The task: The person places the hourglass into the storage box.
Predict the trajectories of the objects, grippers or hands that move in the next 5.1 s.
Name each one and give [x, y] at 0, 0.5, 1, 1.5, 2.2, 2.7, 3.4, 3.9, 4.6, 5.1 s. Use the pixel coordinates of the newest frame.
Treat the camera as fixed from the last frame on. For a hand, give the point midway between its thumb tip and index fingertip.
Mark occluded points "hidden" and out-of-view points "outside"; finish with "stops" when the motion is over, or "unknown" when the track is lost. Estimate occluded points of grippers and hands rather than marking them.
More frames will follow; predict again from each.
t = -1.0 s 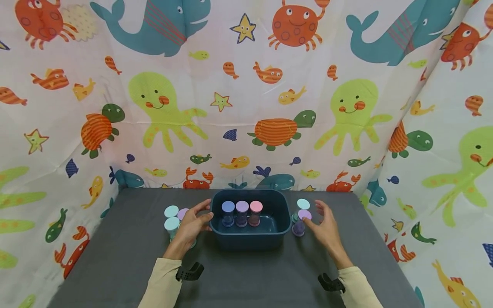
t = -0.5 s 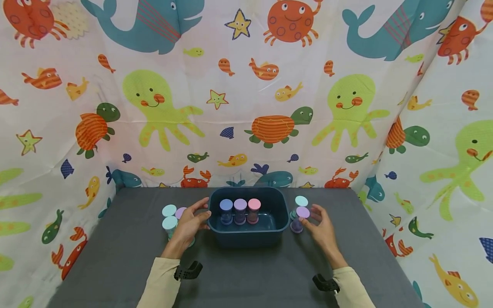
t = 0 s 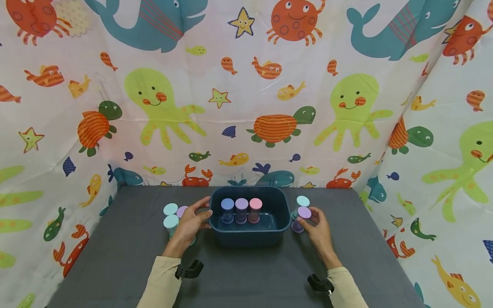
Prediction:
purple hourglass: [301, 219] [301, 219] [303, 221] [313, 213] [306, 198] [287, 195] [253, 205] [239, 210] [229, 220] [225, 223]
right hand: [305, 212] [304, 212] [306, 213] [316, 205] [310, 189] [292, 186] [256, 197] [240, 204] [230, 216] [226, 221]

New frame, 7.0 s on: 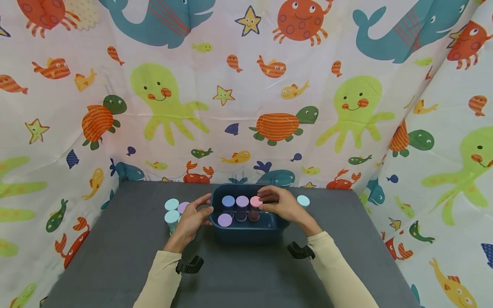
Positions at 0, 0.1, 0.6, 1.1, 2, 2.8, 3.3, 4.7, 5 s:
right hand: [261, 199] [265, 199] [290, 194] [307, 192] [312, 196] [305, 199] [304, 199] [305, 198] [307, 194]

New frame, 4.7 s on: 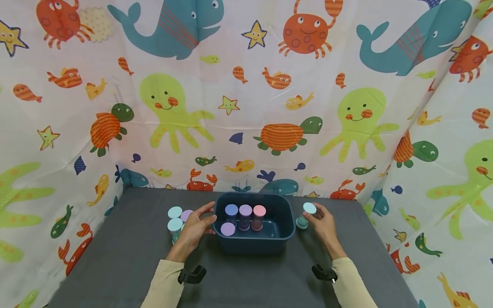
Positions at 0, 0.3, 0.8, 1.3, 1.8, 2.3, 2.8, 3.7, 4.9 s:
mint green hourglass: [306, 216] [307, 211] [307, 203] [306, 197] [299, 196] [286, 201] [273, 209] [258, 220] [246, 228]
right hand: [308, 207] [311, 202] [309, 194] [309, 188] [302, 186] [288, 193] [275, 200] [258, 214] [247, 228]

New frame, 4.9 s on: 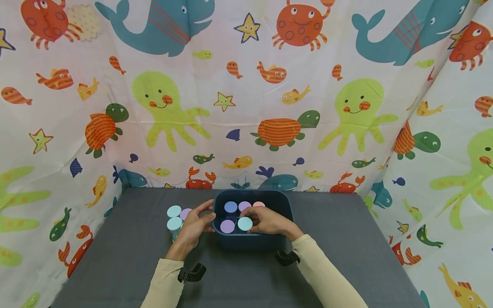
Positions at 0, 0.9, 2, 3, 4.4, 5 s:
left hand: [218, 206] [217, 206] [217, 206] [217, 206] [206, 204] [177, 217]
right hand: [246, 225] [245, 227] [266, 203] [296, 200] [291, 205] [291, 205]

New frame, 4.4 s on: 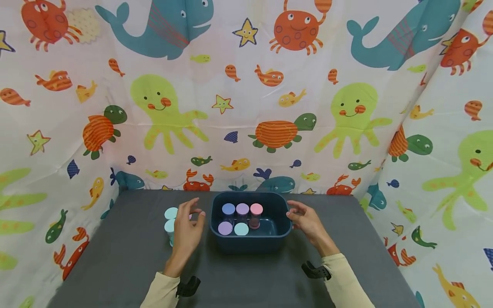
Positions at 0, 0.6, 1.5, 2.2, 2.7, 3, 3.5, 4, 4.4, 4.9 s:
mint green hourglass: [173, 233] [173, 233] [175, 233] [174, 234] [167, 236] [162, 236] [162, 230] [179, 219] [193, 214] [219, 208]
left hand: [204, 205] [175, 218] [174, 224] [176, 224] [169, 228] [164, 228] [163, 220] [180, 210] [195, 204] [221, 199]

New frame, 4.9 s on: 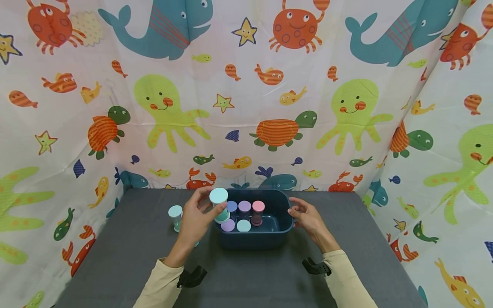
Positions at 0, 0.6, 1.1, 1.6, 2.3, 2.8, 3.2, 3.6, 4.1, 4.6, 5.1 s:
mint green hourglass: [220, 205] [243, 203] [257, 204] [261, 212] [260, 220] [259, 224] stops
left hand: [223, 196] [247, 193] [261, 195] [267, 206] [264, 215] [263, 222] [262, 224] [261, 225] [261, 225] [255, 213] [238, 211]

